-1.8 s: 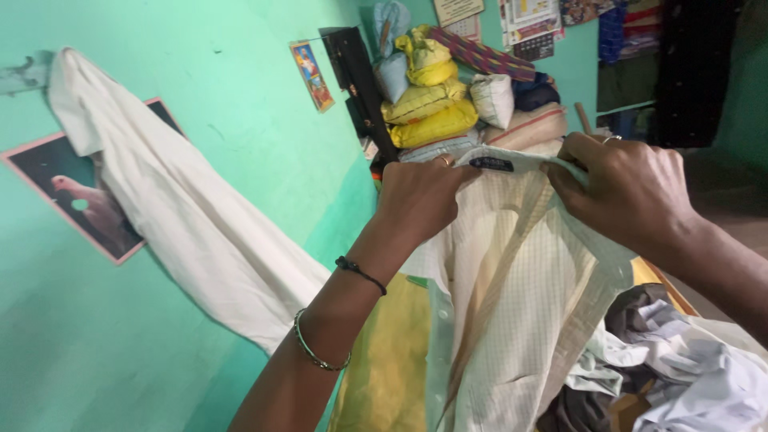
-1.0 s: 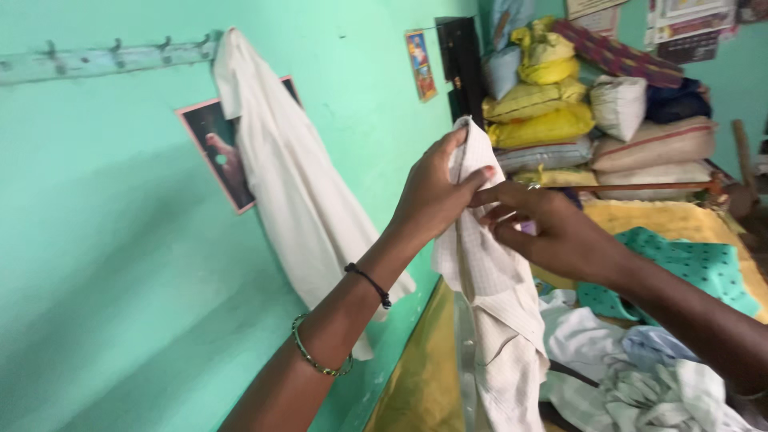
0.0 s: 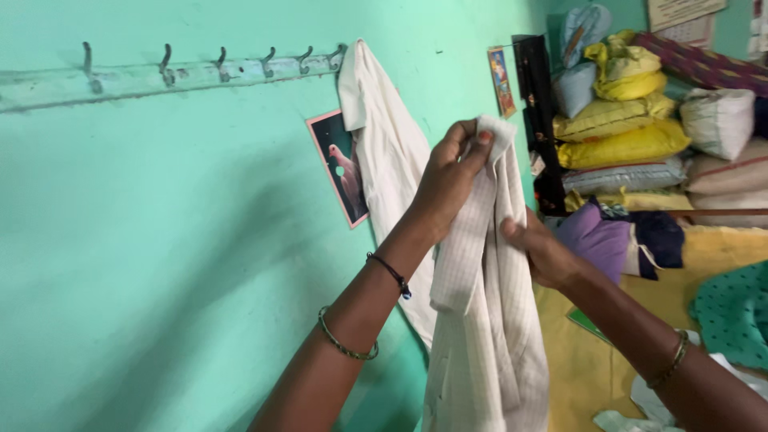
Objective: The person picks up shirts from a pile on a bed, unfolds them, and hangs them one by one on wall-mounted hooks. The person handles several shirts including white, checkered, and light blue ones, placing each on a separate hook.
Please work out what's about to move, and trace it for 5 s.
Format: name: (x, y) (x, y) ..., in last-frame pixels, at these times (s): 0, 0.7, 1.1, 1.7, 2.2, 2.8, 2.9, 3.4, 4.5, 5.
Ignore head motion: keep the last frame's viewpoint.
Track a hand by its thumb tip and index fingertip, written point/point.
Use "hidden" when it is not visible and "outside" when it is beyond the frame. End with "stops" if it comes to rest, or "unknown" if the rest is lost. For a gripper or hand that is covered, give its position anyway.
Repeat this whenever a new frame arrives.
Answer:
cream fine-checked shirt: (490, 312) (502, 278) (458, 253) (394, 235) (387, 212) (417, 195) (415, 194) (389, 189) (372, 199) (361, 198)
left hand: (487, 134)/(497, 132) (481, 189)/(468, 189) (432, 149)/(424, 153) (378, 110)/(373, 117) (336, 114)/(321, 115) (319, 83)/(310, 65) (327, 85)/(317, 70) (291, 40)/(284, 33) (290, 36)/(276, 34) (291, 49)/(279, 41)
right hand: (512, 221)/(482, 198) (495, 163)/(479, 165) (464, 139)/(447, 139) (377, 133)/(387, 111) (370, 112)/(380, 91) (392, 69)/(392, 65) (385, 69)/(384, 66) (357, 53)/(356, 50) (323, 63)/(343, 43) (312, 69)/(305, 43)

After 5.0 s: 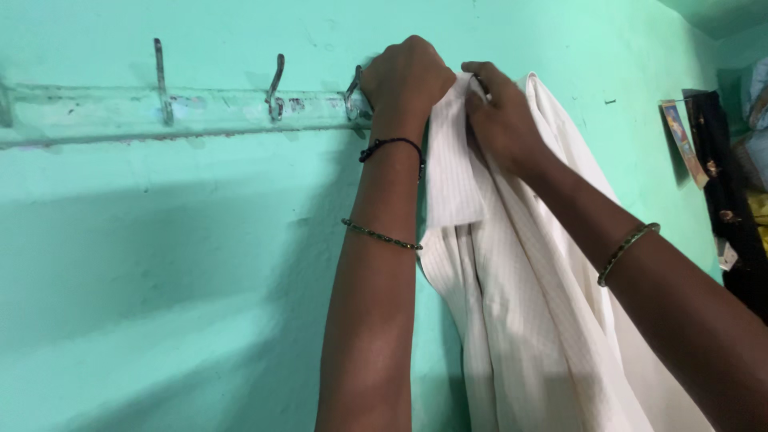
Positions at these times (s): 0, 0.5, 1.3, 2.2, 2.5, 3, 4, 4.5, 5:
cream fine-checked shirt: (522, 288) (517, 284) (513, 289) (518, 309) (527, 313) (530, 317) outside stops
left hand: (442, 73)/(426, 64) (445, 80)/(437, 59) (447, 118)/(451, 101) (531, 263)/(471, 242) (514, 346)/(488, 311) (553, 424)/(525, 376) outside unknown
right hand: (472, 98)/(466, 62) (483, 72)/(465, 65) (478, 126)/(478, 112) (546, 245)/(518, 237) (570, 275)/(573, 261) (592, 410)/(595, 368) outside unknown

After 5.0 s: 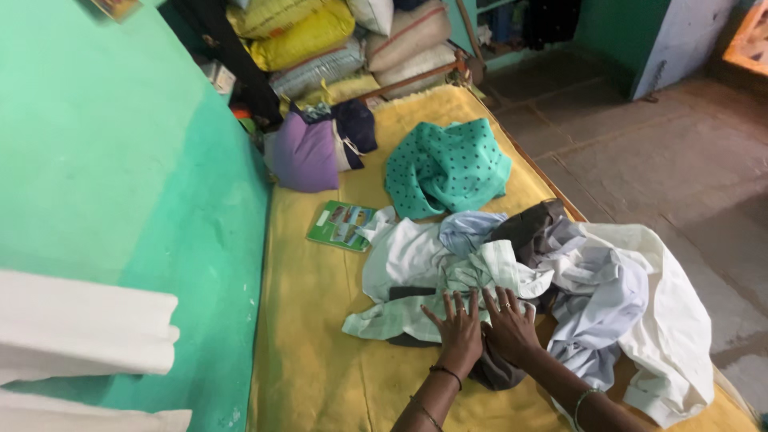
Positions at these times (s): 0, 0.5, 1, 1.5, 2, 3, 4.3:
grey-green and white plaid shirt: (480, 286) (480, 286) (480, 286) (483, 280) (485, 281) (512, 260) (547, 259)
left hand: (478, 328)/(473, 290) (487, 326)/(487, 288) (492, 321)/(490, 295) (499, 323)/(485, 312) (500, 313)/(486, 307) (483, 306)/(459, 285) (560, 252)/(567, 244)
right hand: (487, 327)/(487, 288) (507, 317)/(509, 282) (516, 306)/(516, 273) (504, 302)/(508, 259) (501, 314)/(502, 262) (550, 231)/(536, 231) (585, 231)/(573, 218)

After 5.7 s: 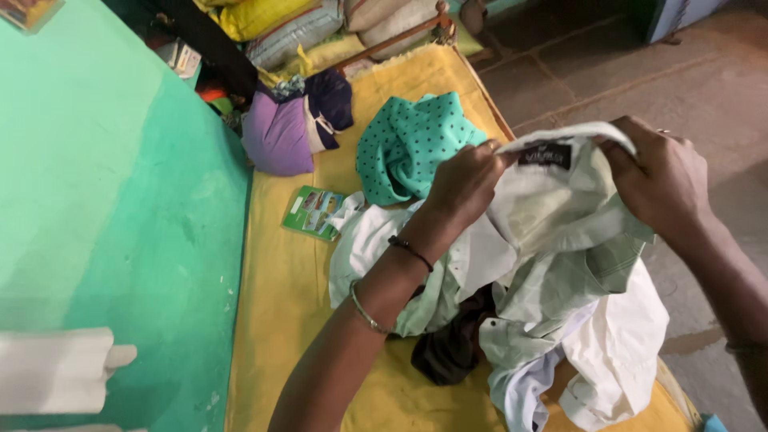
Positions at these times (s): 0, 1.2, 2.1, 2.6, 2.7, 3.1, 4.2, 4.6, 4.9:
grey-green and white plaid shirt: (540, 252) (523, 175) (467, 224) (474, 229) (471, 239) (463, 259) outside outside outside
left hand: (500, 160)/(516, 149) (467, 87)/(486, 60) (465, 140)/(432, 100) (438, 120)/(446, 74) (433, 128)/(443, 86) (420, 145)/(414, 75) (15, 355)/outside outside outside
right hand: (606, 137)/(607, 130) (632, 63)/(620, 24) (533, 112)/(531, 100) (512, 103)/(528, 96) (520, 97)/(535, 90) (472, 118)/(493, 114) (68, 302)/(115, 283) outside outside

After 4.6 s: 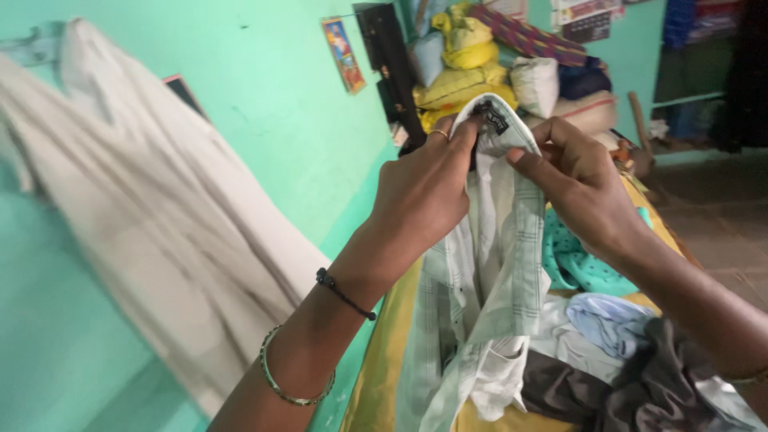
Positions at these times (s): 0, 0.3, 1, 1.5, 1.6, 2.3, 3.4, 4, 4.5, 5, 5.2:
grey-green and white plaid shirt: (480, 288) (417, 300) (237, 331) (203, 302) (200, 306) (155, 257) (29, 251) outside outside (28, 251) (41, 256)
left hand: (451, 175)/(469, 116) (371, 170)/(376, 126) (232, 143)/(250, 172) (137, 119)/(178, 127) (126, 122)/(172, 123) (61, 150)/(109, 151) outside outside outside outside outside
right hand: (512, 157)/(515, 156) (422, 155)/(430, 154) (213, 191)/(226, 185) (180, 207)/(210, 151) (175, 209)/(197, 180) (94, 148)/(131, 112) outside outside outside outside outside

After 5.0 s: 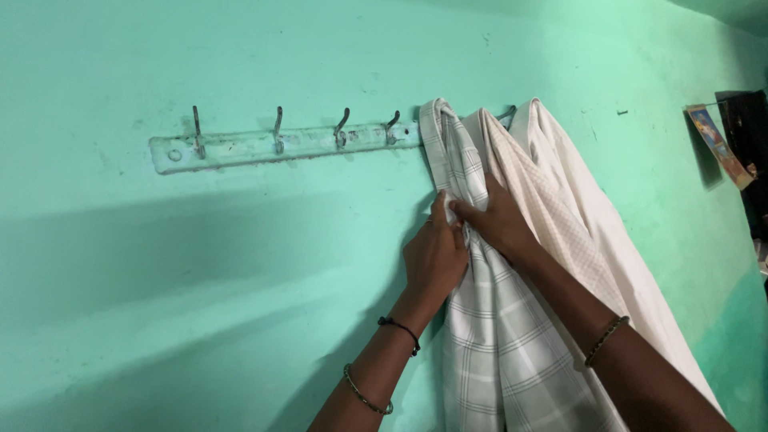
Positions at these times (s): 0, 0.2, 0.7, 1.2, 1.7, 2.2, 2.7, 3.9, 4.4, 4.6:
grey-green and white plaid shirt: (498, 300) (504, 307) (505, 325) (493, 316) (502, 309) (515, 318) (514, 327) (577, 350) (532, 353) (532, 353)
left hand: (457, 226)/(438, 193) (461, 241)/(446, 203) (436, 254)/(419, 239) (446, 268)/(431, 253) (428, 253)/(404, 258) (471, 313)/(458, 307) outside/(457, 409) outside outside outside
right hand: (454, 205)/(465, 179) (460, 230)/(469, 214) (492, 297)/(495, 277) (503, 232)/(479, 236) (546, 234)/(530, 235) (539, 252)/(540, 247) (556, 301)/(563, 279) outside/(714, 430) outside outside/(705, 397)

